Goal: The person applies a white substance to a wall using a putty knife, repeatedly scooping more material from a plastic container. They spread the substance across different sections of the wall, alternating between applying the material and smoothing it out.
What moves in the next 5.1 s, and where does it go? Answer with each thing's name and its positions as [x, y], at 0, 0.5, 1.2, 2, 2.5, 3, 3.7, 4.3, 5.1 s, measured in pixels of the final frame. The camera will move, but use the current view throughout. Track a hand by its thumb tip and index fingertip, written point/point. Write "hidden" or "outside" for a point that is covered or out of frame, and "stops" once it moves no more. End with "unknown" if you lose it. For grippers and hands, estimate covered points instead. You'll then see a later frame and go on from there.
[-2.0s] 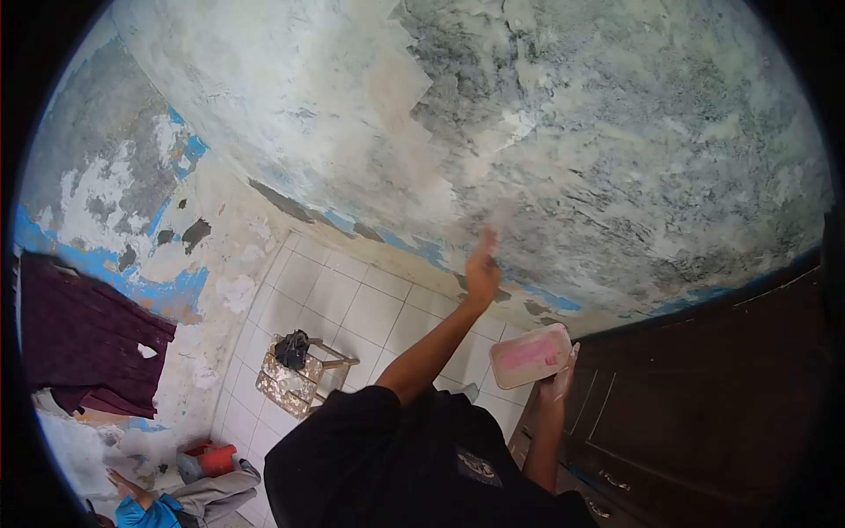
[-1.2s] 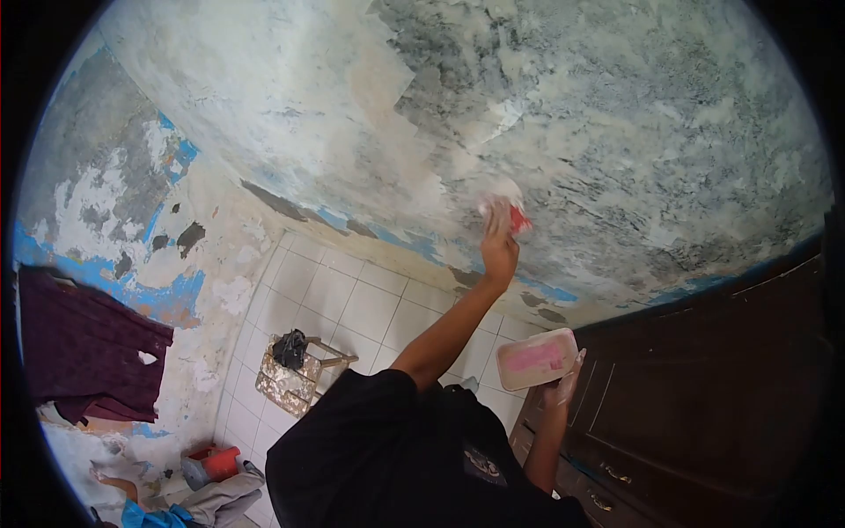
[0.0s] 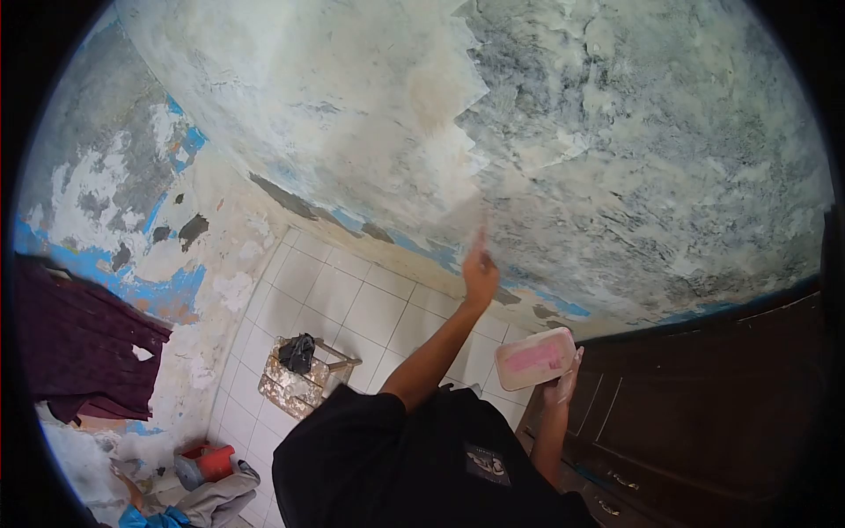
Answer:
red putty knife: [482, 227] [525, 191] [440, 193] [459, 277] [470, 299] [493, 325] [485, 309] [448, 156] [502, 190]
pink plastic container: [535, 359] [516, 358] [528, 365] [515, 354] [491, 337] [496, 333] stops
left hand: [485, 247]/[478, 222] [510, 229]/[514, 181] [460, 199]/[453, 184] [453, 291]/[460, 272] [461, 298]/[464, 294] [477, 331]/[482, 324] [476, 310]/[477, 303] [450, 187]/[459, 156] [492, 217]/[503, 178]
right hand: [580, 353]/[572, 341] [562, 352]/[554, 338] [574, 361]/[564, 347] [561, 346]/[545, 334] [540, 328]/[520, 310] [543, 325]/[519, 309] [553, 327]/[530, 308] [552, 327]/[531, 313] [553, 329]/[532, 316]

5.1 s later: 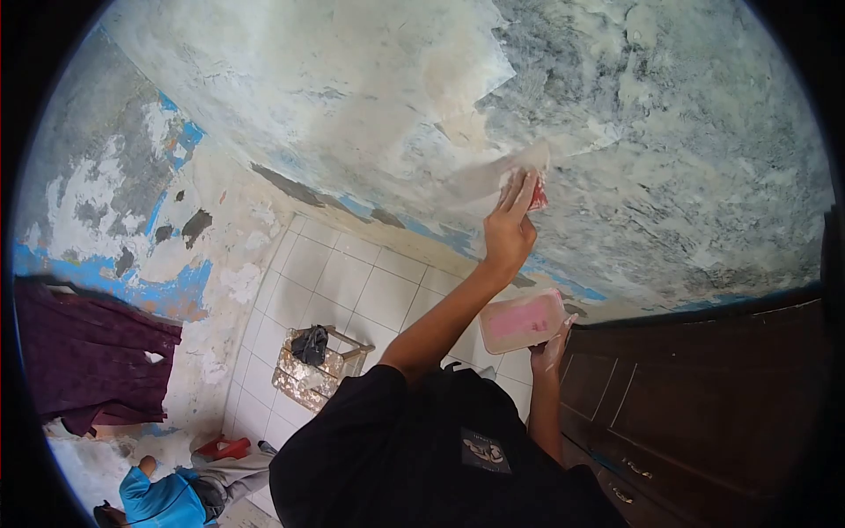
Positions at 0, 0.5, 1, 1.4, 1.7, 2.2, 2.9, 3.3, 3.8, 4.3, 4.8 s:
red putty knife: [528, 181] [499, 224] [535, 188] [484, 95] [418, 134] [535, 138] [464, 78] [510, 98] [460, 91] [464, 124] [430, 132]
pink plastic container: [523, 321] [535, 326] [532, 326] [535, 325] [533, 319] [526, 321] [537, 326] [540, 324] [538, 324] [531, 319] [532, 319]
left hand: [517, 209]/[530, 169] [489, 241]/[497, 216] [525, 217]/[528, 177] [485, 147]/[495, 101] [440, 157]/[428, 127] [510, 171]/[530, 125] [478, 118]/[460, 73] [510, 141]/[516, 91] [479, 137]/[461, 92] [462, 165]/[470, 125] [444, 159]/[441, 141]
right hand: [575, 320]/[553, 306] [586, 323]/[564, 309] [583, 327]/[561, 315] [586, 326]/[565, 312] [585, 320]/[563, 306] [575, 320]/[556, 305] [590, 329]/[569, 312] [591, 325]/[568, 311] [590, 327]/[569, 311] [582, 319]/[560, 303] [578, 318]/[561, 304]

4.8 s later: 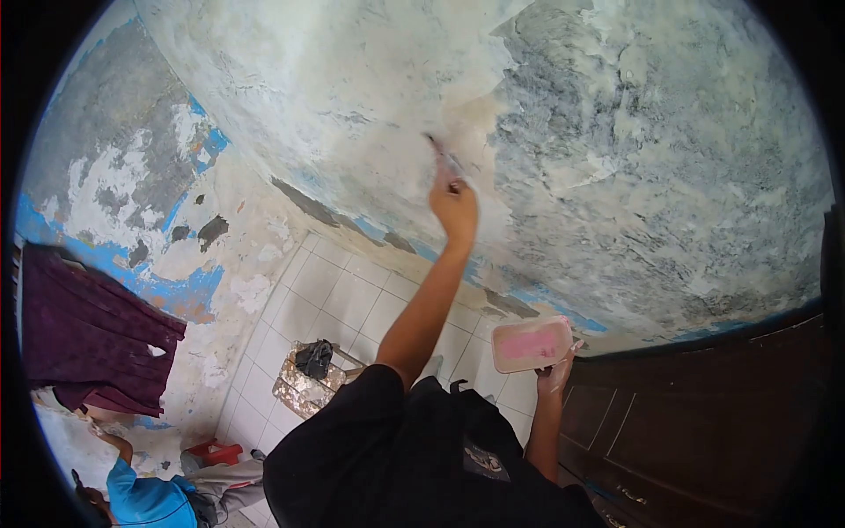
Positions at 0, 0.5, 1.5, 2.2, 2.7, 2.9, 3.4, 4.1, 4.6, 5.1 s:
red putty knife: [445, 161] [503, 89] [496, 81] [564, 108] [514, 194] [441, 183] [550, 182] [427, 113] [578, 123] [449, 169]
left hand: [457, 187]/[455, 170] [499, 129]/[512, 82] [505, 130]/[501, 74] [562, 161]/[571, 110] [494, 217]/[519, 189] [454, 214]/[446, 181] [539, 201]/[539, 149] [434, 126]/[429, 117] [553, 160]/[568, 110] [460, 178]/[449, 137]
right hand: [576, 343]/[561, 331] [587, 348]/[567, 333] [585, 350]/[567, 335] [581, 355]/[561, 343] [587, 356]/[567, 343] [585, 353]/[567, 340] stops

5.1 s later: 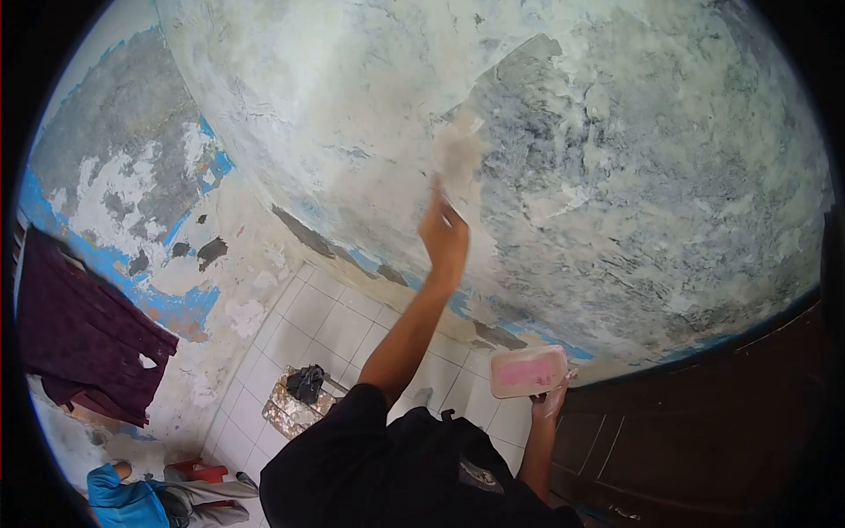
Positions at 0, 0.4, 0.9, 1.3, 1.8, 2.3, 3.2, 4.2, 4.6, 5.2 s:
red putty knife: [438, 201] [554, 207] [500, 229] [552, 176] [492, 345] [446, 348] [437, 314] [456, 301] [463, 309] [470, 315]
pink plastic container: [528, 371] [522, 374] [527, 379] [521, 379] [510, 382] [458, 357] [453, 327] [468, 316] [466, 314] [463, 307]
left hand: [448, 208]/[439, 172] [529, 237]/[547, 199] [494, 254]/[496, 219] [550, 218]/[556, 172] [489, 349]/[488, 339] [443, 351]/[445, 343] [431, 320]/[434, 309] [451, 308]/[453, 300] [455, 315]/[455, 309] [459, 317]/[461, 312]
right hand: [574, 372]/[556, 361] [569, 376]/[552, 364] [573, 382]/[556, 369] [565, 383]/[551, 372] [556, 375]/[538, 365] [497, 339]/[477, 337] [467, 326]/[465, 323] [485, 327]/[483, 309] [484, 328]/[479, 312] [489, 319]/[481, 306]

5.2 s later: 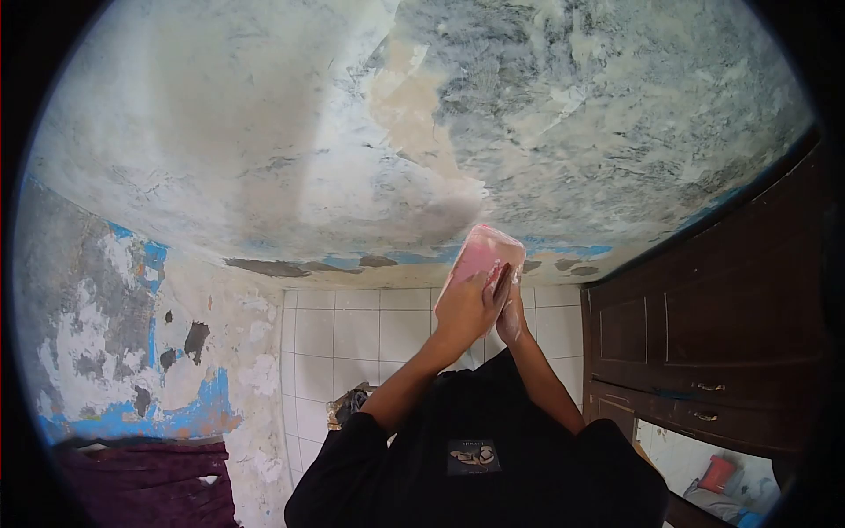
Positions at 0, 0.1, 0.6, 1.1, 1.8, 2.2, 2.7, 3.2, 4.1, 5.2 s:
red putty knife: [499, 280] [501, 283] [470, 259] [486, 279] [468, 266] [471, 266] [491, 265] [497, 280] [483, 276] [478, 287]
pink plastic container: [482, 271] [479, 271] [486, 274] [482, 270] [480, 289] [480, 291] [475, 291] [481, 285] [481, 288] [473, 280]
left hand: [489, 287]/[487, 280] [492, 289]/[490, 282] [468, 270]/[465, 260] [480, 284]/[476, 276] [467, 279]/[464, 260] [475, 275]/[467, 267] [489, 275]/[483, 267] [493, 279]/[492, 263] [481, 282]/[478, 256] [471, 282]/[467, 281]
right hand: [519, 272]/[498, 258] [518, 269]/[500, 257] [515, 273]/[499, 258] [515, 268]/[495, 259] [508, 277]/[479, 268] [511, 281]/[483, 265] [505, 273]/[476, 268] [516, 272]/[485, 265] stops

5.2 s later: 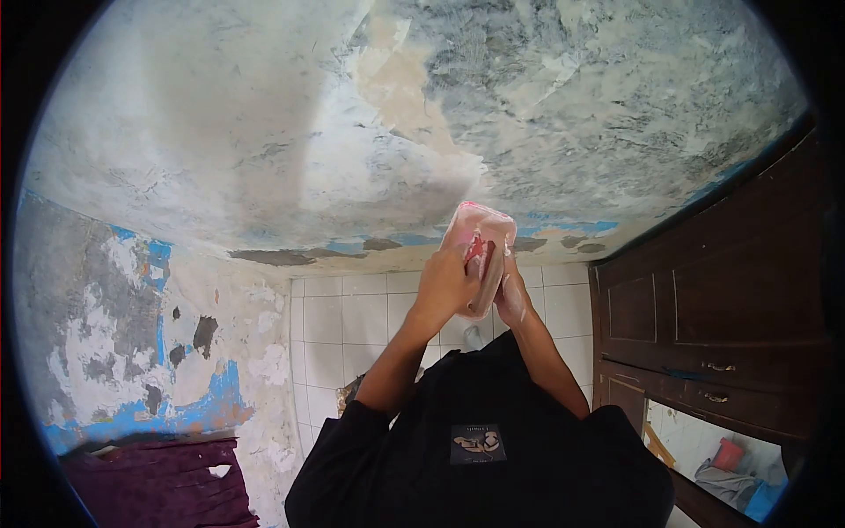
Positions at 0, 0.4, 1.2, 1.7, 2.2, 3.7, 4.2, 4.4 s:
red putty knife: [479, 264] [479, 240] hidden hidden hidden hidden hidden hidden
pink plastic container: [475, 257] [507, 242] [573, 225] [579, 222] [570, 229] [578, 241] [566, 255] [564, 261]
left hand: [472, 259]/[468, 258] [466, 233]/[467, 231] unknown
right hand: [509, 244]/[485, 243] [542, 233]/[514, 233] [615, 223]/[578, 212] [617, 221]/[584, 213] [605, 224]/[575, 223] [613, 235]/[580, 228] [602, 250]/[570, 241] [602, 262]/[570, 245]

